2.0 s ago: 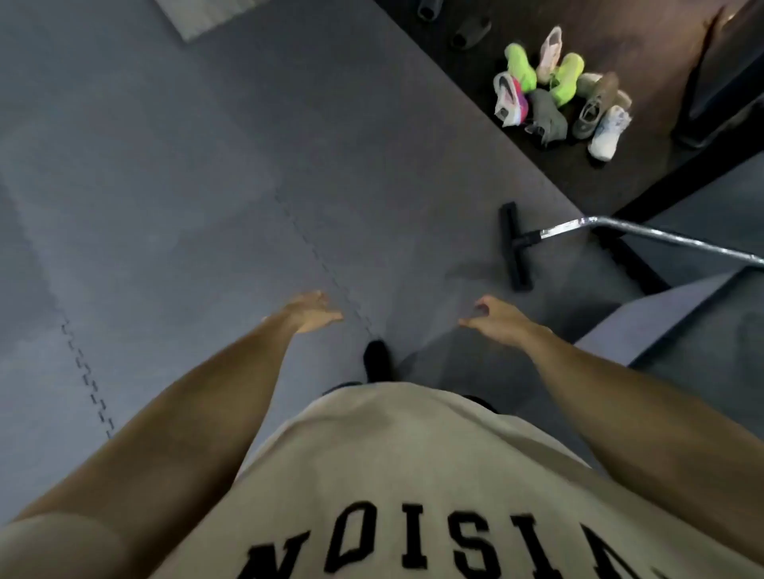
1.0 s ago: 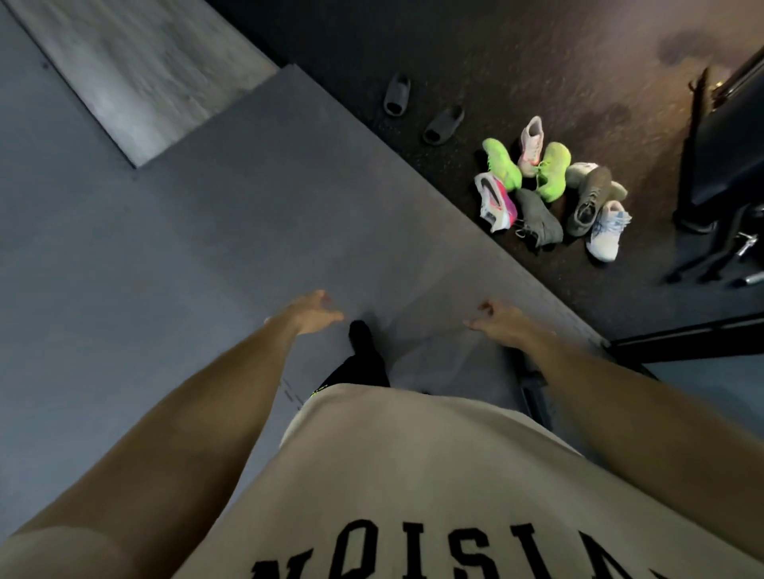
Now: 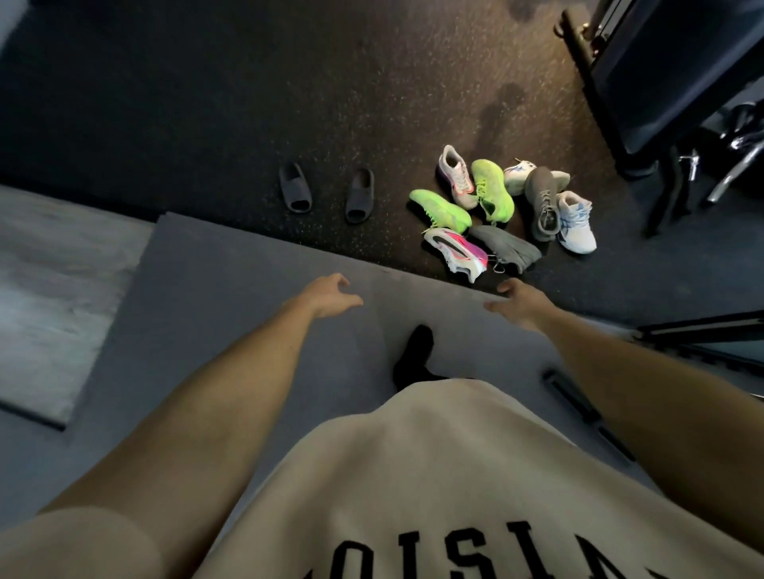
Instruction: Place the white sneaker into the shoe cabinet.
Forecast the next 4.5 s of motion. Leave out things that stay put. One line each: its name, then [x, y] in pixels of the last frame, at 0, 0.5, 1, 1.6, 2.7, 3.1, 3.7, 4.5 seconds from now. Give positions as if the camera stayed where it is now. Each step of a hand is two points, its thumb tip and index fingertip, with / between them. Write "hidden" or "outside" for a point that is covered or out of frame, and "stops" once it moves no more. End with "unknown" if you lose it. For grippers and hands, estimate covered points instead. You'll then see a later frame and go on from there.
white and pink running shoe: [457, 177] [457, 177] [457, 177] [457, 177] [454, 184] [442, 179] [416, 143] [398, 152]
white and pink running shoe: [457, 253] [457, 253] [457, 253] [457, 253] [454, 246] [461, 233] [459, 170] [422, 157]
left hand: [363, 300]/[346, 287] [369, 191]/[361, 187] [403, 144]/[402, 146] [437, 173]/[437, 172] [447, 158]/[446, 158] [430, 162]/[431, 162] [396, 156]/[394, 152] [386, 163]/[386, 164]
right hand: [483, 303]/[499, 291] [472, 211]/[489, 209] [485, 191]/[499, 197] [474, 249]/[483, 248] [468, 258]/[473, 254] [473, 253]/[479, 243] [462, 186]/[467, 184] [425, 165]/[426, 163]

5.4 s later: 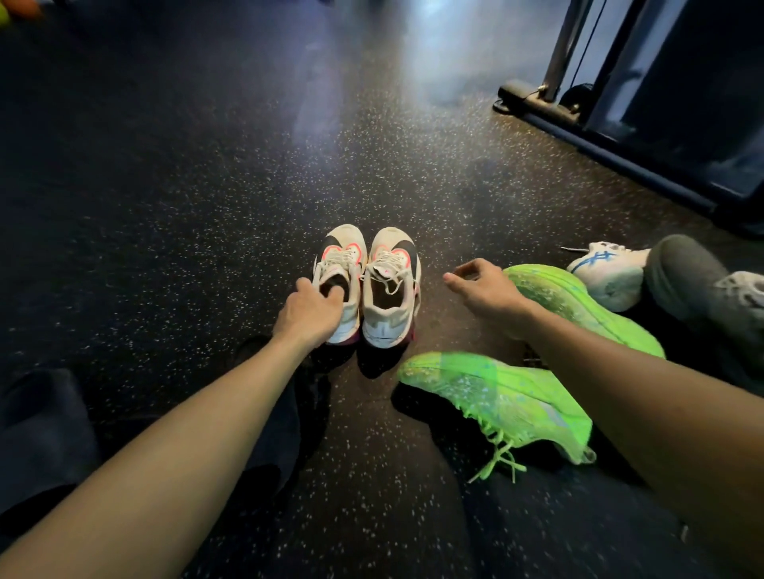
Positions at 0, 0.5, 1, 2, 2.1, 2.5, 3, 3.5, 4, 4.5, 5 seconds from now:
neon green sneaker: [501, 400] [501, 400] [503, 384] [513, 341] [506, 333] [474, 295] [455, 290] stops
neon green sneaker: [579, 308] [579, 308] [574, 316] [587, 315] [588, 314] [547, 304] [506, 295] [513, 293] stops
gray sneaker: [707, 298] [707, 298] [707, 298] [707, 298] [707, 298] [707, 298] [707, 298] [707, 298] [707, 298] [707, 298] [651, 302]
left hand: [333, 287]/[311, 294] [491, 439]/[473, 459] [540, 429]/[480, 425] [500, 331]/[489, 311] [493, 313]/[483, 295] [454, 262]/[457, 247] [445, 277]/[451, 264] [497, 270]/[482, 246] [660, 328]/[646, 314] outside/[732, 448] outside/[729, 505]
right hand: [441, 272]/[455, 275] [574, 297]/[584, 293] [610, 359]/[627, 336] [634, 340]/[635, 329] [624, 339]/[630, 330] [573, 314]/[585, 318] [516, 308]/[524, 314] [586, 293]/[592, 304] outside outside outside

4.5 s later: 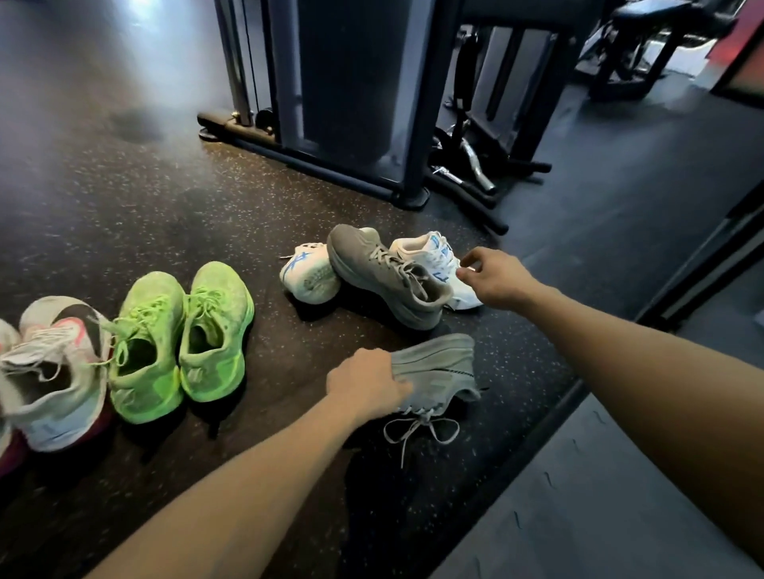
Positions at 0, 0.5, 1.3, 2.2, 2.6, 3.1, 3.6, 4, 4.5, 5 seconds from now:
gray sneaker: [424, 376] [399, 380] [381, 332] [324, 366] [291, 392] [289, 400] [291, 401] [278, 365] stops
gray sneaker: [387, 277] [387, 275] [381, 270] [385, 287] [365, 358] [348, 384] [348, 385] [352, 373] stops
white sneaker with blue stripes: [313, 271] [313, 271] [313, 271] [313, 271] [313, 271] [313, 271] [313, 271] [313, 271] [335, 266] [340, 267]
left hand: [415, 385]/[390, 383] [458, 407]/[417, 422] [374, 355]/[364, 342] [312, 336]/[300, 336] [281, 353]/[278, 348] [295, 370]/[286, 352] [305, 374]/[283, 343] [287, 302]/[277, 281] [296, 296]/[294, 274] [307, 309]/[301, 273]
right hand: [455, 268]/[457, 267] [447, 288]/[448, 283] [435, 293]/[441, 289] [435, 324]/[435, 319] [403, 385]/[405, 389] [377, 410]/[376, 423] [370, 387]/[384, 399] [400, 294]/[413, 302] [388, 265]/[405, 249] [392, 273]/[415, 255]

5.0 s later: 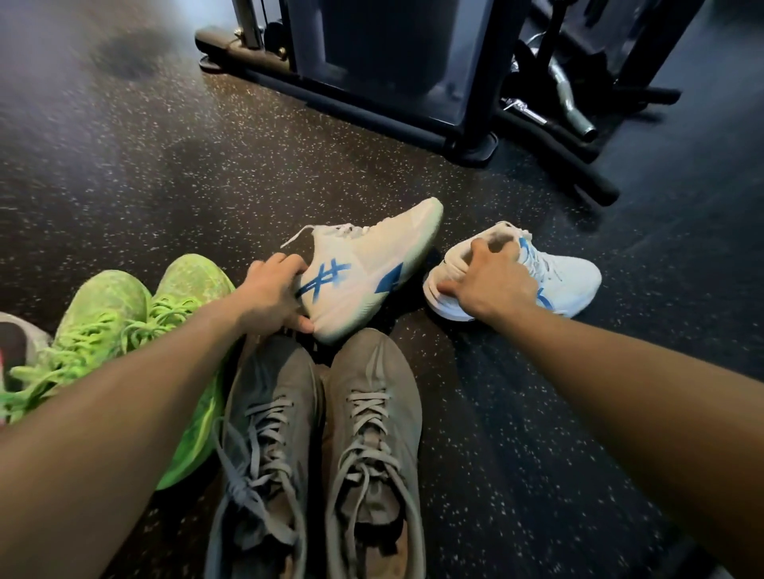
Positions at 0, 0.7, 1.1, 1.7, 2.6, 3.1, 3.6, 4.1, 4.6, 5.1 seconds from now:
white sneaker with blue stripes: [364, 267] [455, 288] [547, 422] [546, 443] outside hidden hidden hidden hidden hidden
white sneaker with blue stripes: [519, 275] [558, 290] [602, 355] [600, 424] outside hidden hidden hidden hidden hidden
left hand: [314, 332]/[308, 275] [433, 344]/[441, 281] [523, 493]/[552, 408] [530, 523]/[544, 476] outside unknown
right hand: [445, 279]/[480, 249] [558, 333]/[567, 317] [641, 464]/[661, 452] [602, 569]/[633, 515] outside unknown

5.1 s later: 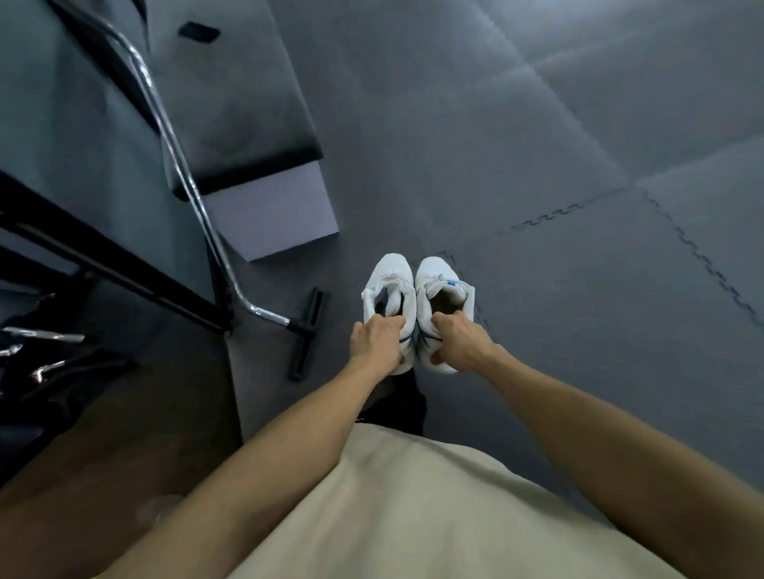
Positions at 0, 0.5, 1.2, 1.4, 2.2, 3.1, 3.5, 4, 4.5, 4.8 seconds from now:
white sneaker with blue stripes: [390, 306] [436, 140] outside outside outside [364, 80] [340, 146] [310, 187] [295, 202] [296, 197]
white sneaker with blue stripes: [443, 307] [480, 109] outside outside outside [366, 19] [345, 102] [317, 152] [304, 168] [305, 163]
left hand: [395, 344]/[398, 336] [432, 184]/[436, 182] [446, 43]/[443, 35] [432, 13]/[430, 9] outside [379, 94]/[372, 98] [353, 155]/[345, 157] [323, 194]/[314, 194] [306, 207]/[295, 208] [312, 203]/[295, 203]
right hand: [433, 355]/[441, 336] [467, 198]/[474, 182] [467, 40]/[470, 29] [454, 11]/[455, 1] outside [375, 79]/[366, 79] [350, 142]/[339, 146] [322, 183]/[307, 185] [308, 197]/[296, 199] [310, 193]/[293, 193]

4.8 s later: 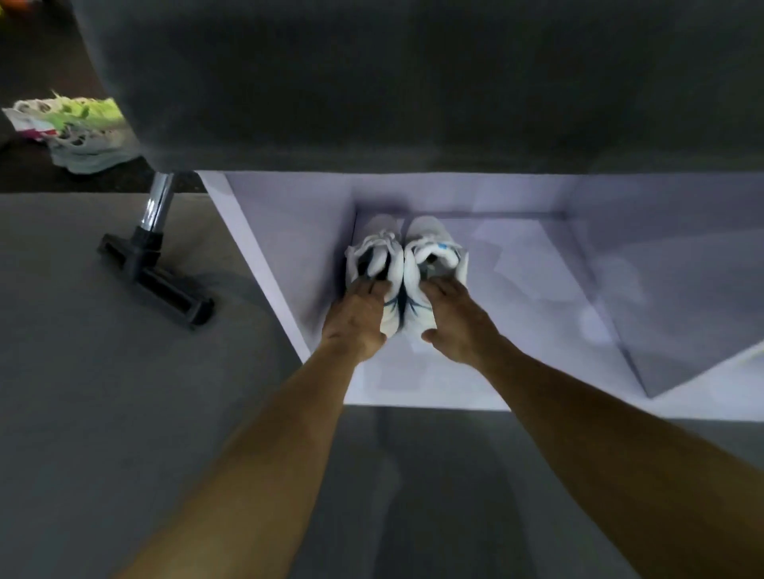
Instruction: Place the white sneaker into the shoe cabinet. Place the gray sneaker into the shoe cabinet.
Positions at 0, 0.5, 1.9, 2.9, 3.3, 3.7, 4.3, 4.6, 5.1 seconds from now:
white sneaker with blue stripes: [376, 269] [357, 206] [357, 206] hidden hidden hidden hidden hidden hidden
left hand: [384, 332]/[388, 283] [393, 419]/[362, 306] unknown
right hand: [423, 333]/[424, 282] [532, 400]/[511, 300] unknown

